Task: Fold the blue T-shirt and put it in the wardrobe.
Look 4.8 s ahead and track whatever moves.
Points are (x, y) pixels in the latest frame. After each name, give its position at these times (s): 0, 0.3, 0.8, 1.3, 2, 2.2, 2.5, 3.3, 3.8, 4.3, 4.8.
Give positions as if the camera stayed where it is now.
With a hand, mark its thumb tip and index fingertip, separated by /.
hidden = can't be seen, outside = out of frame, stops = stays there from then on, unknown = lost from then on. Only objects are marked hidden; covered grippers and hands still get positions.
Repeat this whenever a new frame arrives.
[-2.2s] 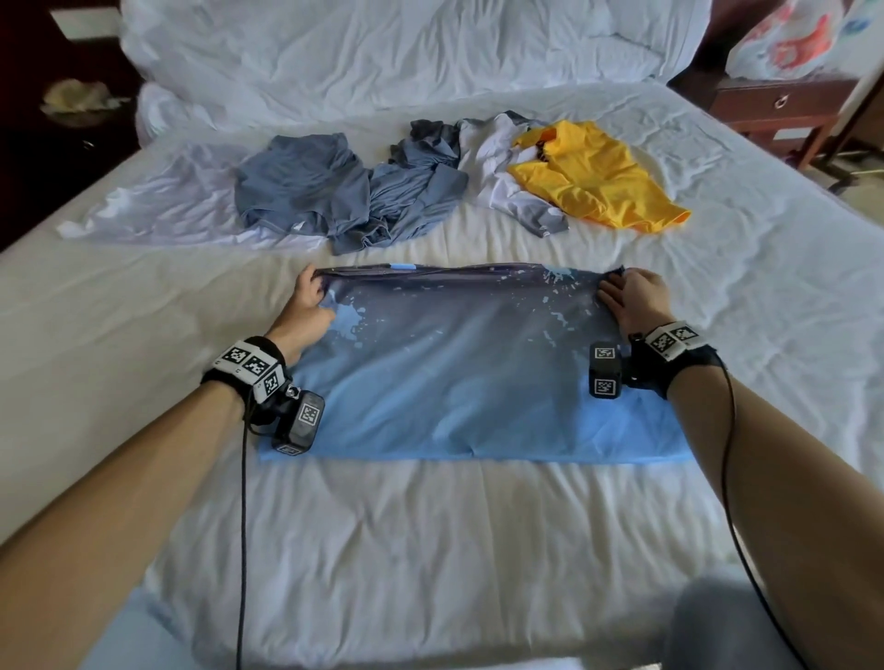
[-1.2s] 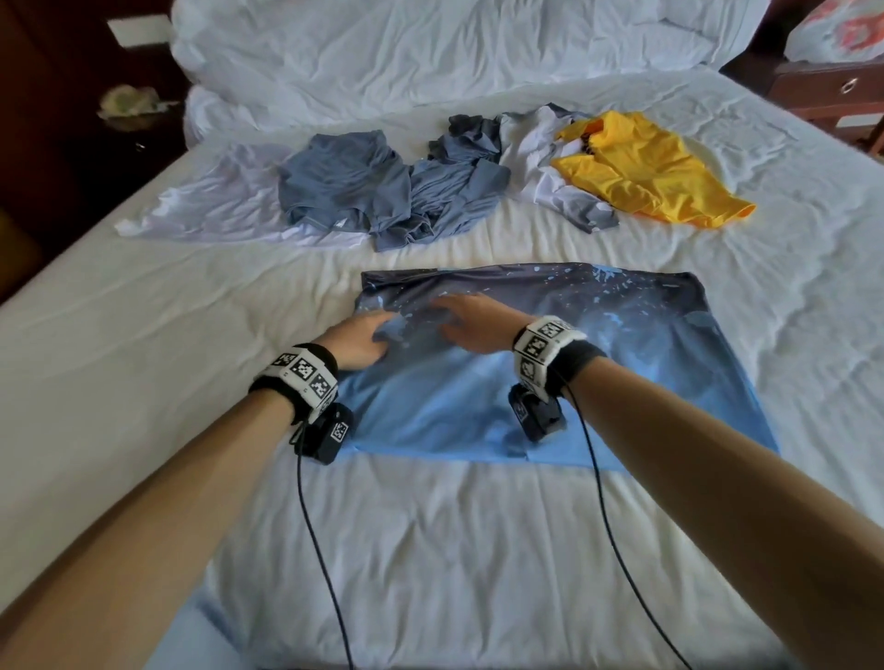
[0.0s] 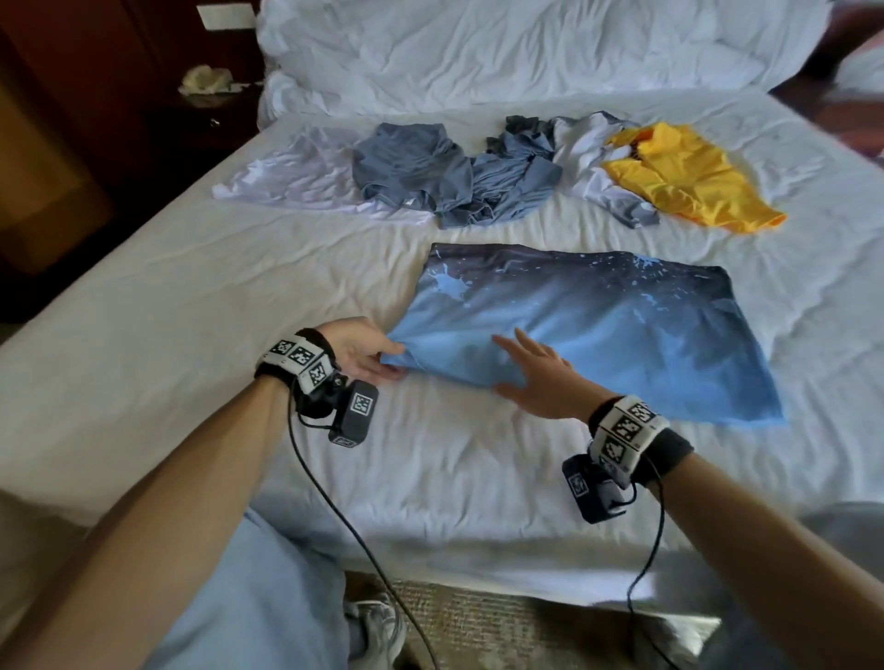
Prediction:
blue T-shirt: (580, 329) (571, 324) (572, 329) (561, 361) (557, 363) (560, 362) (563, 364) (575, 362) (639, 388) (612, 361) (549, 380)
left hand: (403, 354)/(401, 359) (406, 370)/(400, 368) (403, 362)/(385, 370) (370, 392)/(342, 377) (681, 472)/(686, 450) (743, 494)/(733, 458) (764, 467)/(749, 449) (744, 462)/(736, 463) (877, 501)/(868, 503) (720, 409)/(695, 419) (477, 410)/(475, 425)
right hand: (498, 382)/(499, 333) (680, 367)/(716, 344) (735, 413)/(751, 416) (723, 458)/(764, 474) (717, 404)/(708, 374) (732, 380)/(727, 350) (760, 322)/(737, 323) (770, 297)/(736, 314) outside/(837, 337) (811, 240)/(756, 252) (558, 260)/(550, 266)

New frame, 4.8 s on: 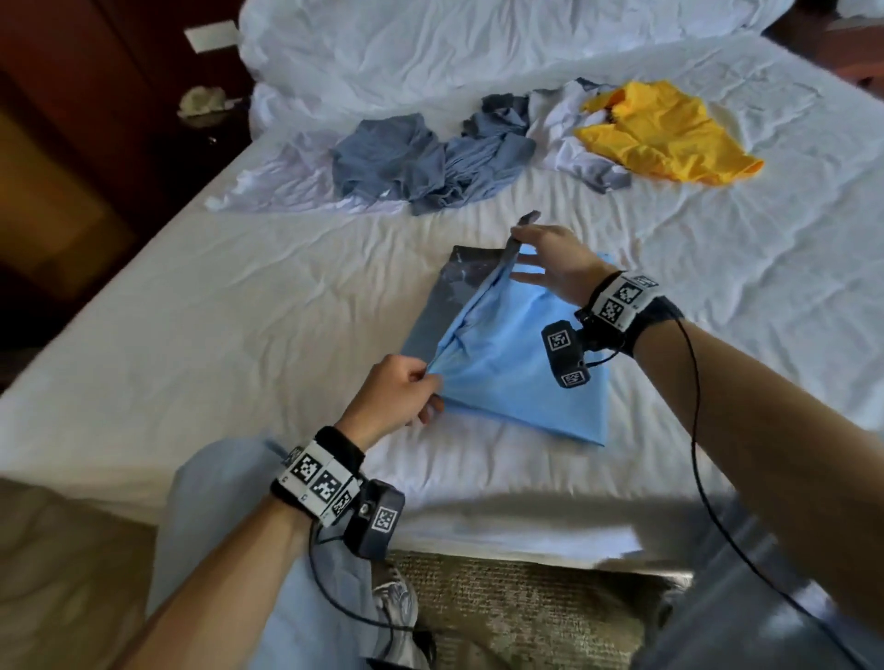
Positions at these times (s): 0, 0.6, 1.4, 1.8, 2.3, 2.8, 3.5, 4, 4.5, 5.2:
blue T-shirt: (508, 348) (498, 343) (497, 343) (496, 347) (504, 328) (498, 330) (505, 320) (505, 325) (508, 383) (508, 364)
left hand: (434, 381)/(435, 395) (390, 374)/(392, 390) (382, 385)/(384, 398) (404, 371)/(397, 344) (426, 392)/(438, 360) (471, 421)/(462, 398) (427, 402)/(436, 380) (427, 333)/(432, 324) (422, 356)/(415, 370) (436, 317)/(424, 333)
right hand: (508, 232)/(503, 238) (462, 255)/(460, 260) (422, 291)/(434, 259) (452, 311)/(458, 267) (515, 404)/(519, 355) (518, 432)/(525, 399) (525, 388)/(534, 395) (588, 336)/(586, 349) (579, 345)/(578, 361) (590, 318)/(597, 329)

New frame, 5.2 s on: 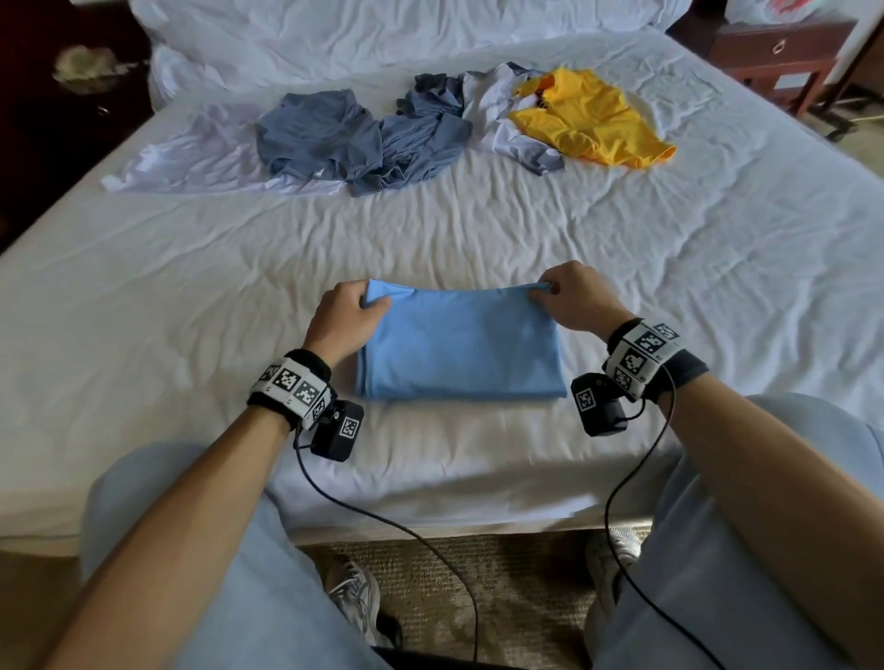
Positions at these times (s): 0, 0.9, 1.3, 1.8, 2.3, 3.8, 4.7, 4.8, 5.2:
blue T-shirt: (461, 343) (458, 347) (468, 348) (474, 335) (451, 316) (499, 165) outside hidden hidden
left hand: (386, 299)/(374, 316) (437, 362)/(426, 313) (438, 364)/(425, 314) (437, 365)/(424, 313) (447, 283)/(441, 252) outside unknown
right hand: (537, 293)/(544, 304) (469, 351)/(479, 302) (526, 328)/(540, 310) (517, 285)/(519, 255) (465, 243)/(445, 184) outside outside outside unknown

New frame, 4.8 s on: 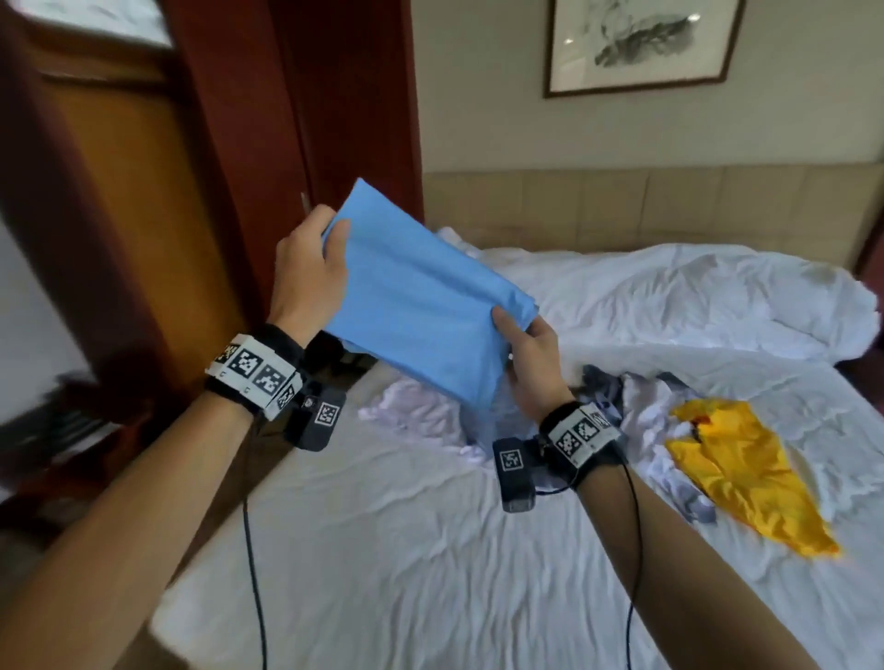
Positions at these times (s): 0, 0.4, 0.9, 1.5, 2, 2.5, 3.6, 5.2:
blue T-shirt: (421, 293) outside outside hidden hidden hidden hidden hidden
left hand: (332, 216)/(320, 245) outside unknown
right hand: (491, 308)/(488, 302) outside outside unknown

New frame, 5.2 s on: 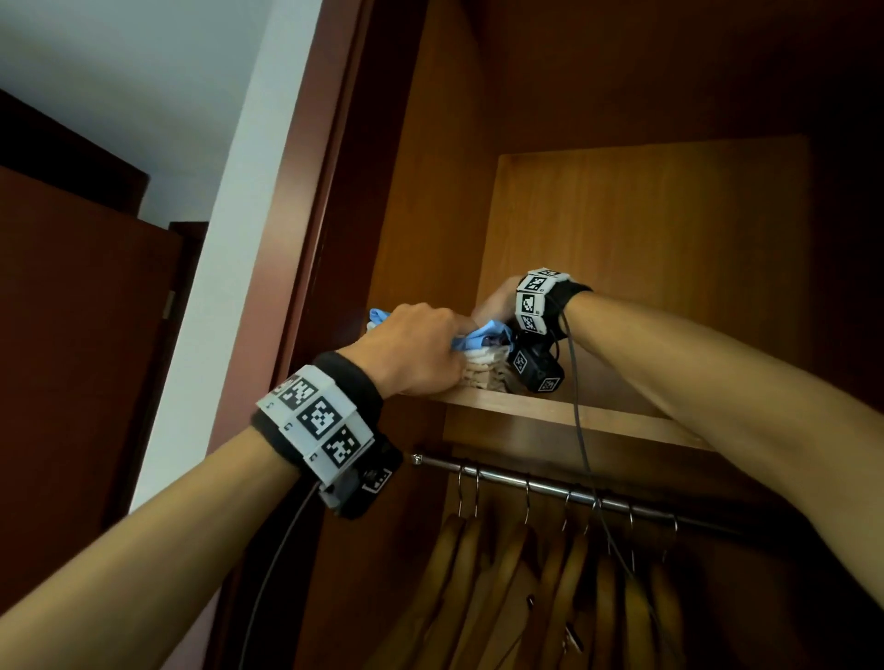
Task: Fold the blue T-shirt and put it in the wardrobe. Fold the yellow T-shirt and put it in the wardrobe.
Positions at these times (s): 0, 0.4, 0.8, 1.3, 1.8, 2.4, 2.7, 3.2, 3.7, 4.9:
blue T-shirt: (472, 334) (486, 335) (411, 321) (411, 321) hidden hidden hidden hidden hidden hidden
left hand: (457, 351)/(478, 348) (460, 357)/(486, 341) (483, 380)/(502, 313) unknown
right hand: (478, 338)/(478, 338) (469, 269)/(473, 283) (487, 284)/(496, 304) unknown

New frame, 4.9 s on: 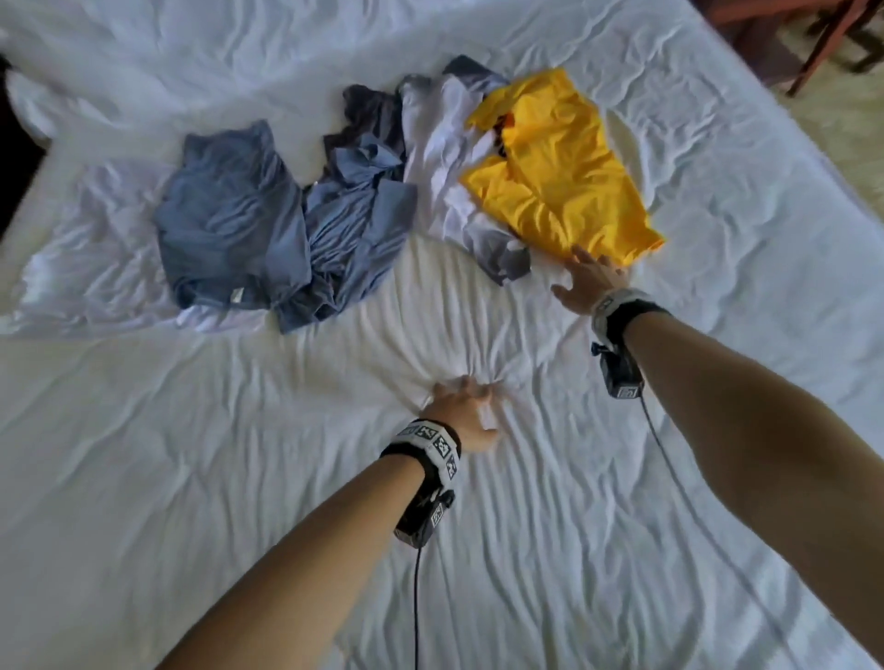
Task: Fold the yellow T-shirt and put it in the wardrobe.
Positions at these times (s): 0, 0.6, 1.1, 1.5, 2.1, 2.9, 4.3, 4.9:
yellow T-shirt: (559, 169) (541, 231) (521, 478) (486, 486) (413, 515) (421, 471) (400, 537) (382, 534)
left hand: (490, 433)/(491, 391) (481, 500)/(487, 446) (429, 668)/(392, 562) (379, 613)/(382, 630) (245, 655)/outside (336, 619)/(345, 576) (269, 612)/(280, 619) (193, 629)/(208, 628)
right hand: (550, 288)/(564, 261) (561, 338)/(570, 363) outside outside/(452, 613) outside/(419, 606) (424, 658)/(410, 591) outside (435, 666)/(417, 597)

